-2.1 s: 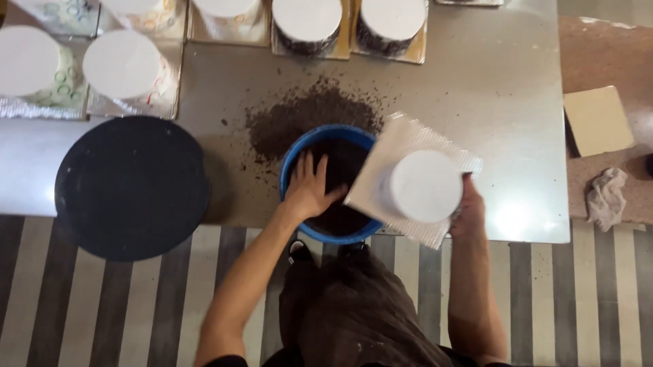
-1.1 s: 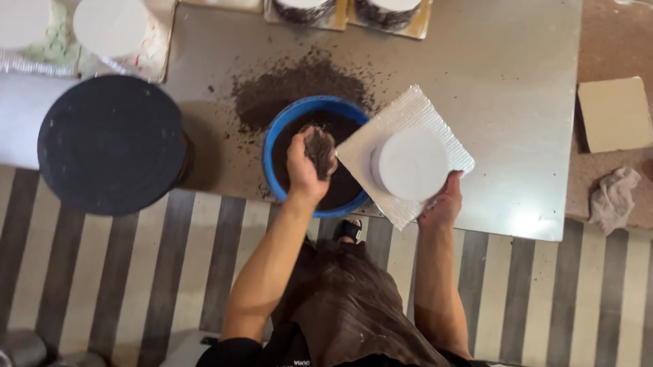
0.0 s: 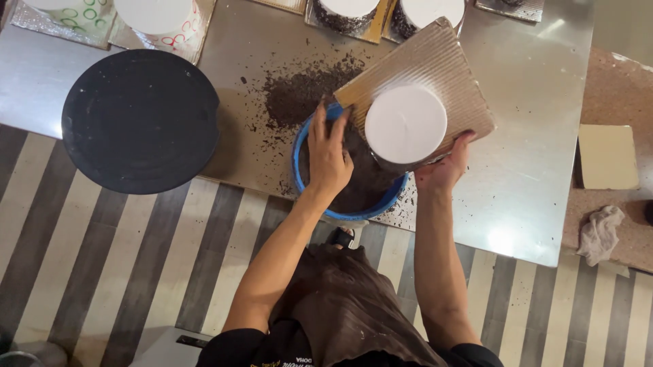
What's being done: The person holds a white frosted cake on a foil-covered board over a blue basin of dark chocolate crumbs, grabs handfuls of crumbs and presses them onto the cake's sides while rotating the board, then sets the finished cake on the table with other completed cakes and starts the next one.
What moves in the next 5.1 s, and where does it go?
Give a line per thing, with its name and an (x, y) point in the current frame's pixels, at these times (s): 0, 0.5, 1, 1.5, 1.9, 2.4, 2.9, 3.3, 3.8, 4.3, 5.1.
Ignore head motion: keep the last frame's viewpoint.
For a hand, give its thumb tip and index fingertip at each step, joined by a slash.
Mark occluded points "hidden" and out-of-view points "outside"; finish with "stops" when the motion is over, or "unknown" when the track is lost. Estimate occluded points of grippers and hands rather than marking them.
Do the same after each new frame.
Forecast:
white frosted cake on square foil board: (407, 121) (378, 146) (416, 152) (426, 150) (410, 151) (412, 134) (406, 128) (408, 124) (387, 124) (399, 133) (452, 140)
left hand: (340, 147)/(349, 112) (328, 125)/(346, 125) (355, 202)/(352, 159) (344, 159)/(342, 169) (350, 89)/(381, 87) (378, 160)/(368, 119) (342, 152)/(347, 124) (354, 149)/(350, 130) (328, 117)/(342, 112) (349, 95)/(364, 92) (358, 189)/(371, 165)
right hand: (475, 137)/(458, 113) (453, 165)/(425, 159) (464, 156)/(442, 144) (475, 165)/(455, 149) (458, 168)/(439, 152) (459, 166)/(440, 145) (477, 144)/(455, 118) (443, 148)/(423, 132) (438, 150)/(425, 139) (449, 115)/(434, 114) (479, 166)/(465, 149)

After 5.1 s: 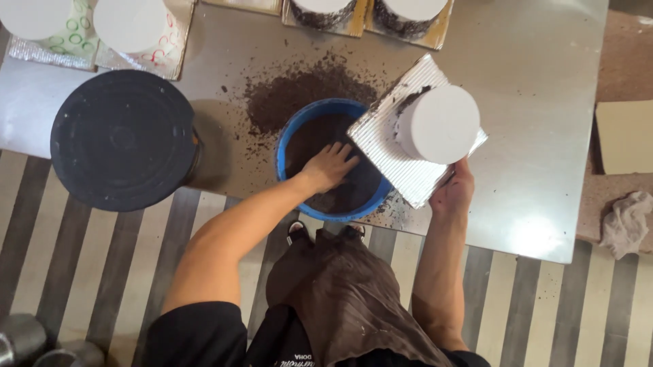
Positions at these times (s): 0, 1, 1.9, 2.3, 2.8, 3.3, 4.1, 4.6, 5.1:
white frosted cake on square foil board: (434, 126) (392, 138) (392, 108) (383, 110) (385, 158) (423, 136) (396, 140) (381, 114) (375, 121)
left hand: (345, 183)/(357, 157) (344, 95)/(370, 103) (325, 145)/(330, 115) (325, 131)/(327, 116) (322, 127)/(344, 136) (334, 186)/(333, 166) (352, 97)/(365, 93) (345, 155)/(328, 122) (311, 145)/(315, 121)
right hand: (462, 151)/(448, 135) (427, 160)/(409, 146) (444, 127)/(439, 109) (419, 143)/(404, 125) (432, 127)/(405, 132) (475, 137)/(449, 122) (443, 145)/(419, 130) (429, 141)/(404, 121) (442, 126)/(418, 106)

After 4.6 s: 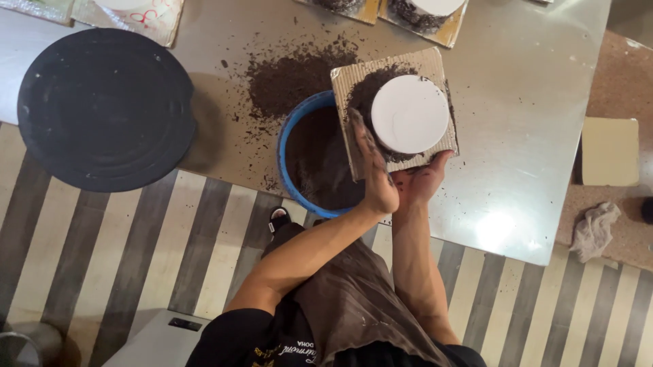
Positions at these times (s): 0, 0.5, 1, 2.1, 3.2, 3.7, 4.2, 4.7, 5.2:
white frosted cake on square foil board: (405, 114) (398, 121) (397, 117) (431, 127) (409, 121) (406, 118) (342, 122) (313, 124) (317, 132)
left hand: (373, 156)/(357, 119) (329, 138)/(339, 113) (342, 128)/(346, 114) (337, 158)/(328, 152) (339, 135)/(336, 109) (345, 138)/(328, 106) (286, 90)/(309, 92) (273, 77)/(287, 85) (282, 80)/(290, 89)
right hand: (451, 149)/(428, 125) (468, 136)/(445, 111) (448, 144)/(430, 123) (481, 139)/(461, 125) (479, 138)/(459, 115) (480, 133)/(460, 111) (408, 151)/(423, 142) (370, 163)/(375, 148) (380, 130)/(371, 124)

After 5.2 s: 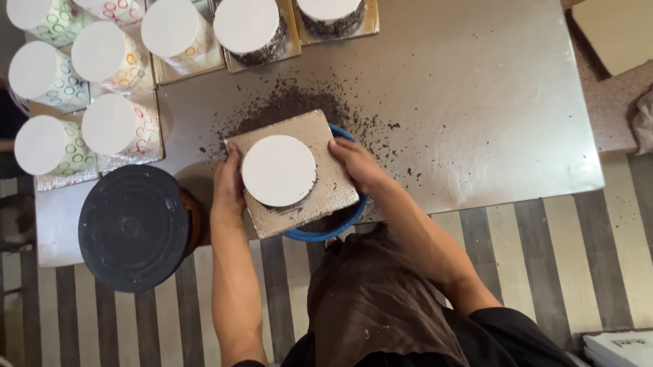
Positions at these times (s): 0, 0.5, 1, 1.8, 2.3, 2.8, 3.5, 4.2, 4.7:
white frosted cake on square foil board: (283, 171) (276, 145) (277, 153) (286, 157) (282, 165) (323, 148) outside outside outside
left hand: (232, 147)/(248, 148) (222, 180)/(237, 155) (218, 177)/(233, 157) (221, 168)/(239, 152) (229, 163)/(247, 147) (268, 145)/(290, 136) (262, 171)/(274, 159) (266, 169)/(274, 160) (262, 176)/(272, 167)
right hand: (332, 144)/(326, 142) (335, 152)/(339, 135) (336, 170)/(333, 151) (336, 185)/(337, 165) (342, 171)/(347, 158) (394, 151)/(386, 152) (473, 18)/(463, 18) (462, 11)/(468, 5) (381, 97)/(383, 70)

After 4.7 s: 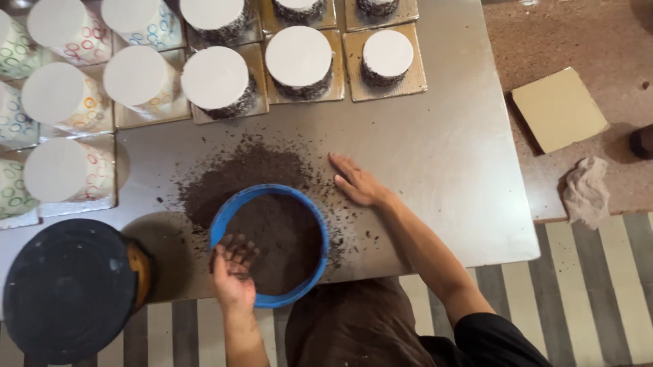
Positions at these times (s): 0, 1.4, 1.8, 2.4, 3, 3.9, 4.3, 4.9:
right hand: (344, 172)/(346, 146) (404, 237)/(428, 222) (398, 240)/(420, 225) (411, 234)/(428, 224) (407, 231)/(425, 219) (427, 227)/(440, 222) (432, 226)/(446, 222) (434, 215)/(447, 213)

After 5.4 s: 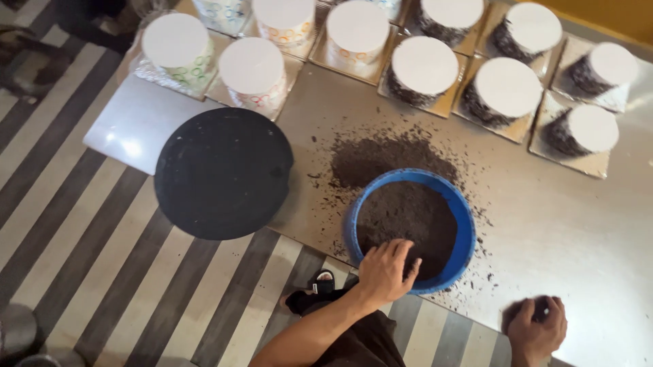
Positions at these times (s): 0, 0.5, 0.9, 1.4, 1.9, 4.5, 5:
left hand: (418, 263)/(410, 245) (418, 265)/(410, 247) (422, 269)/(413, 252) (412, 273)/(401, 260) (409, 275)/(398, 259) (374, 251)/(364, 242) (398, 266)/(389, 253)
right hand: (529, 304)/(544, 304) (535, 301)/(550, 299) (541, 301)/(558, 298) (545, 316)/(564, 313) (544, 320)/(561, 317) (543, 328)/(560, 325) (542, 328)/(554, 324)

